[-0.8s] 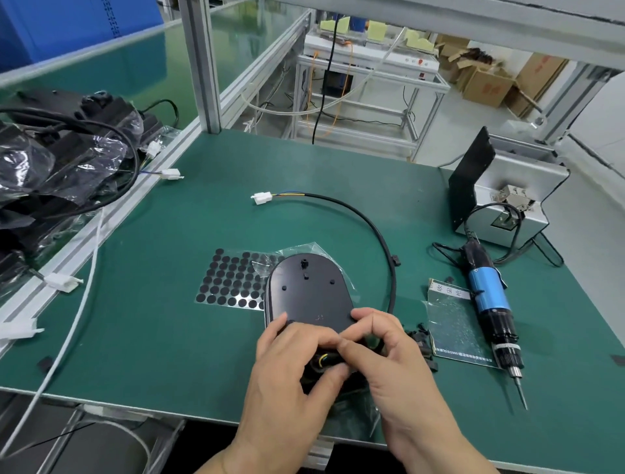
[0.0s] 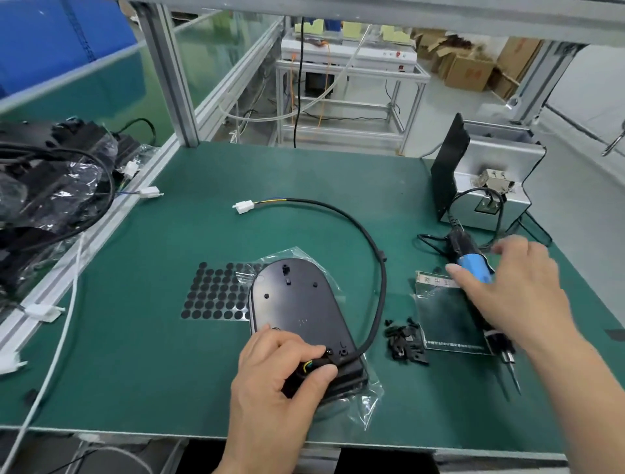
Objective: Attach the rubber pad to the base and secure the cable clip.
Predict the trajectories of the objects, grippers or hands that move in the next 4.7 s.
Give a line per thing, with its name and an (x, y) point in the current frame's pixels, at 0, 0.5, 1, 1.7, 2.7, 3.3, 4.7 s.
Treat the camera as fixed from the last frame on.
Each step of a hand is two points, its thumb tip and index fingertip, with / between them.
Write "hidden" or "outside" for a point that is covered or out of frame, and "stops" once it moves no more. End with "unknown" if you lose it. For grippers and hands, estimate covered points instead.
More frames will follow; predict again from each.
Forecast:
black oval base with cable: (303, 324) (303, 325) (303, 324) (304, 324) (304, 326) (304, 325) (251, 256)
blue and black electric screwdriver: (477, 274) (486, 251) (452, 212) (413, 220) (378, 227) (455, 242) (452, 257)
left hand: (333, 365)/(331, 355) (325, 363)/(325, 357) (324, 362)/(323, 358) (325, 366)/(316, 340) (317, 365)/(305, 375) (321, 370)/(326, 360) (229, 257)/(221, 239)
right hand: (446, 267)/(490, 255) (457, 248)/(464, 249) (394, 197)/(412, 190) (351, 217)/(374, 204) (309, 243)/(330, 220) (434, 245)/(460, 229) (288, 233)/(261, 184)

